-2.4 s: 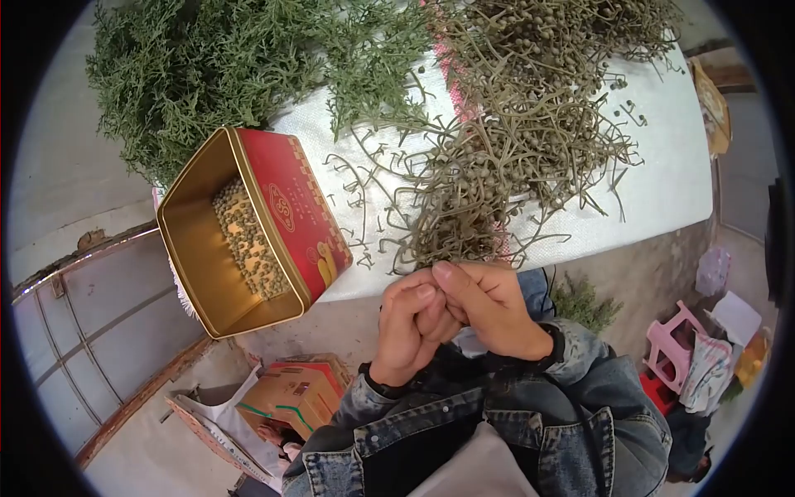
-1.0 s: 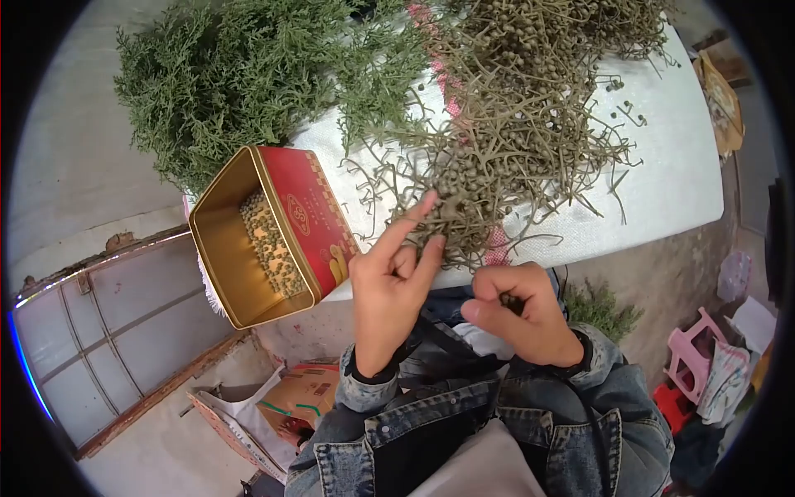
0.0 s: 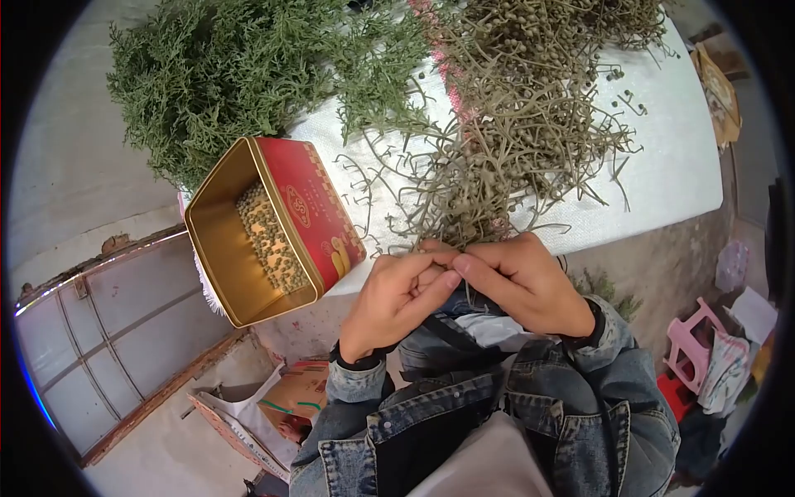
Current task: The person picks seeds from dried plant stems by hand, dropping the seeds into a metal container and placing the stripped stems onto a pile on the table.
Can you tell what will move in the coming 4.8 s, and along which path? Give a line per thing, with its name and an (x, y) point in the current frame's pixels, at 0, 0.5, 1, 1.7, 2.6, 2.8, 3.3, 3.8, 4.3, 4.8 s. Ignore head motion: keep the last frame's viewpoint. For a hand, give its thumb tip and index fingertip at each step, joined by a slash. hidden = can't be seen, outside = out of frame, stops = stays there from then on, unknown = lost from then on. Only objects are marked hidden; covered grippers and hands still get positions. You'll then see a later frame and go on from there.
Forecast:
tangled bunch of dried seed stems: (470, 193) (477, 184) (484, 183) (483, 189) (485, 200) (478, 202) (466, 204) (491, 186) (513, 178) (509, 177)
left hand: (450, 272)/(452, 261) (441, 255)/(452, 268) (479, 219)/(471, 264) (473, 222)/(474, 267) (448, 226)/(454, 277) (407, 227)/(416, 280) (391, 295)/(389, 338) (523, 243)/(540, 258) (555, 220)/(572, 239) (551, 219)/(569, 230)
right hand: (463, 266)/(474, 283) (481, 251)/(493, 272) (470, 272)/(484, 267) (471, 269)/(485, 271) (561, 294)/(550, 319) (607, 220)/(594, 274) (488, 168)/(539, 179) (542, 211)/(554, 231) (544, 263)/(562, 273) (547, 255)/(557, 265)

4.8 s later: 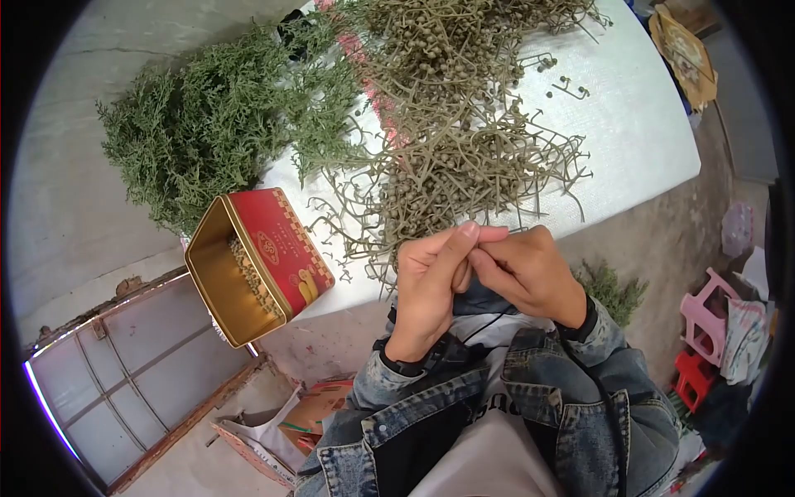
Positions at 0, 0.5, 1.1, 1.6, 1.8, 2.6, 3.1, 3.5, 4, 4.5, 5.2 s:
tangled bunch of dried seed stems: (437, 193) (420, 200) (420, 200) (425, 193) (427, 191) (433, 187) (436, 198) (443, 191) (427, 190) (421, 192) (434, 193)
left hand: (468, 227)/(497, 234) (465, 219)/(500, 232) (391, 250)/(372, 231) (390, 243)/(395, 244) (394, 250)/(408, 260) (391, 251)/(397, 273) (381, 249)/(407, 284) (420, 234)/(427, 272) (382, 230)/(384, 279) (394, 248)/(394, 290) (420, 239)/(422, 283)
right hand: (473, 261)/(488, 269) (485, 323)/(507, 329) (522, 254)/(508, 290) (413, 281)/(458, 285) (420, 265)/(448, 266) (407, 296)/(433, 287) (421, 288)/(447, 286) (422, 285)/(440, 282) (466, 263)/(470, 286) (405, 245)/(426, 263) (430, 268)/(442, 280)

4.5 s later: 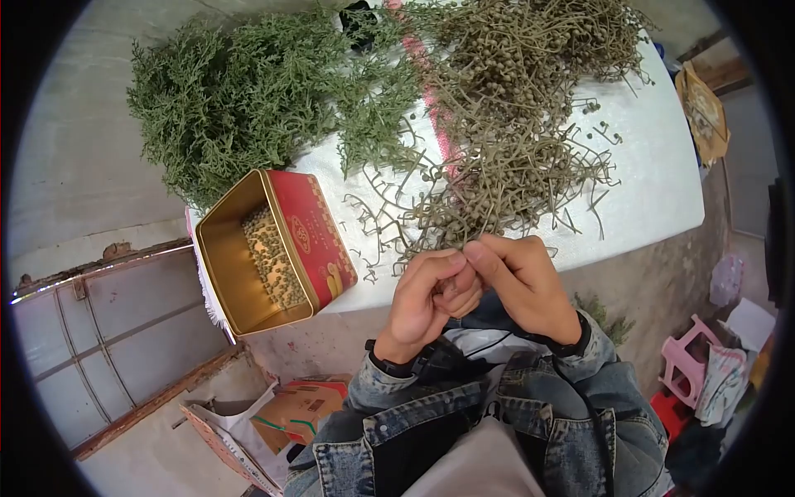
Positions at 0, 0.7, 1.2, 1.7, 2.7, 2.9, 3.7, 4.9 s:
tangled bunch of dried seed stems: (472, 205) (485, 208) (485, 210) (493, 199) (492, 192) (489, 199) (487, 201) (476, 222)
left hand: (453, 254)/(445, 294) (477, 248)/(472, 290) (400, 242)/(407, 284) (475, 250)/(492, 276) (474, 224)/(481, 265) (462, 224)/(458, 273) (436, 233)/(448, 281) (441, 281)/(432, 318)
right hand: (468, 252)/(479, 272) (492, 276)/(493, 289) (520, 258)/(526, 284) (492, 290)/(513, 294) (527, 291)/(517, 297) (544, 283)/(531, 301) (502, 261)/(508, 283) (498, 323)/(503, 338)

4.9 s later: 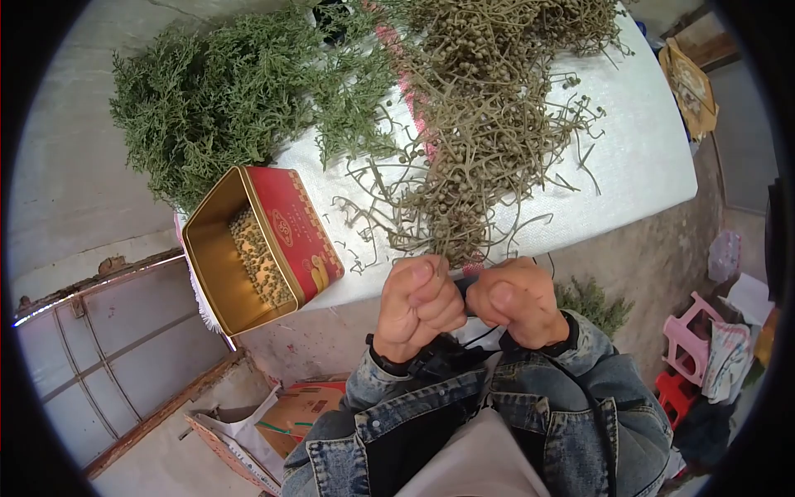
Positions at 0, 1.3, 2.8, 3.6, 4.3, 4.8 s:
tangled bunch of dried seed stems: (457, 201) (468, 204) (473, 212) (474, 208) (460, 225) (441, 226)
left hand: (422, 262)/(416, 302) (423, 255)/(437, 292) (484, 272)/(481, 303) (434, 248)/(437, 292) (463, 323)/(459, 327) (412, 324)/(417, 355)
right hand: (484, 301)/(493, 319) (526, 216)/(511, 267) (482, 302)/(491, 310) (518, 255)/(521, 292) (463, 335)/(495, 342) (412, 358)/(432, 357)

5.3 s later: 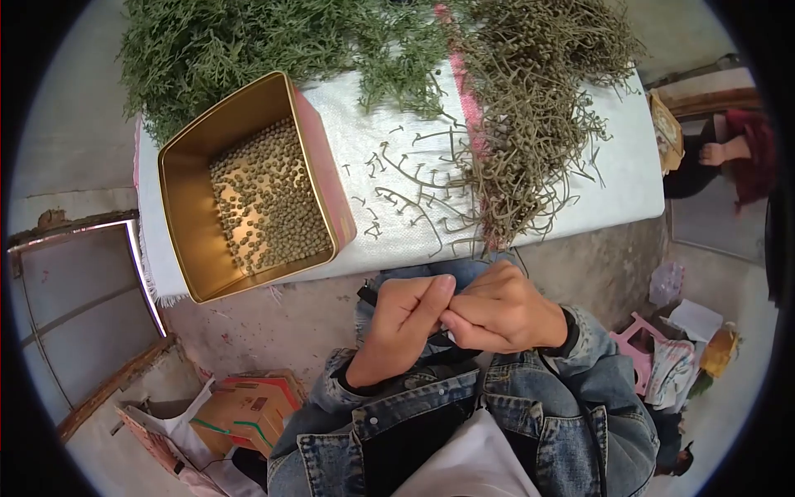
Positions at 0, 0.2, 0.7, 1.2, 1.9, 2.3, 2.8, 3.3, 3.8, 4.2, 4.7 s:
tangled bunch of dried seed stems: (512, 193) (512, 193) (512, 193) (512, 193) (512, 193) (512, 193) (512, 193) (512, 193) (536, 171) (530, 174) (528, 178)
left hand: (443, 275)/(443, 317) (442, 278)/(441, 315) (384, 260)/(402, 274) (347, 342)/(361, 357) (158, 239)/(175, 210) (144, 242)/(143, 179) (152, 241)/(156, 178) (157, 228)/(163, 170) (527, 250)/(526, 262) (525, 213)/(528, 236) (530, 227)/(532, 246)
right hand: (449, 313)/(467, 317) (449, 337)/(469, 338) (397, 215)/(431, 241) (399, 197)/(447, 219) (232, 116)/(214, 175) (179, 173)/(168, 180) (213, 250)/(195, 188) (585, 199)/(580, 169) (549, 207)/(553, 187) (549, 234)/(560, 217) (549, 243)/(558, 230)

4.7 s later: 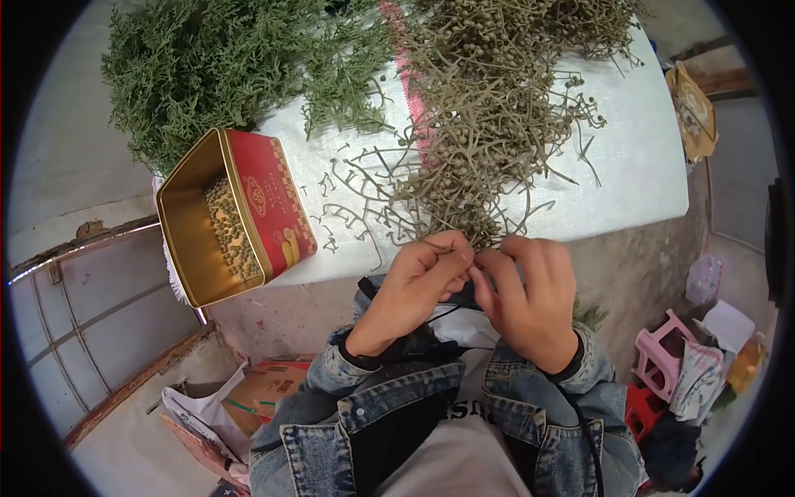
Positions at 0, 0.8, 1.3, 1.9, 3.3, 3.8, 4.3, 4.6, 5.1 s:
tangled bunch of dried seed stems: (462, 193) (453, 190) (456, 187) (445, 180) (445, 178) (448, 179) (439, 181) (437, 194) (419, 201)
left hand: (465, 249)/(465, 271) (460, 240)/(461, 267) (464, 228)/(468, 258) (428, 213)/(424, 254) (458, 226)/(468, 271) (459, 235)/(440, 272) (453, 239)/(443, 276) (455, 264)/(451, 269) (468, 276)/(459, 263)
right hand: (489, 267)/(492, 255) (464, 269)/(477, 267) (467, 261)/(474, 268) (543, 242)/(522, 264) (462, 263)/(475, 257) (465, 262)/(478, 262) (526, 243)/(510, 270) (481, 237)/(481, 264) (438, 239)/(445, 270)

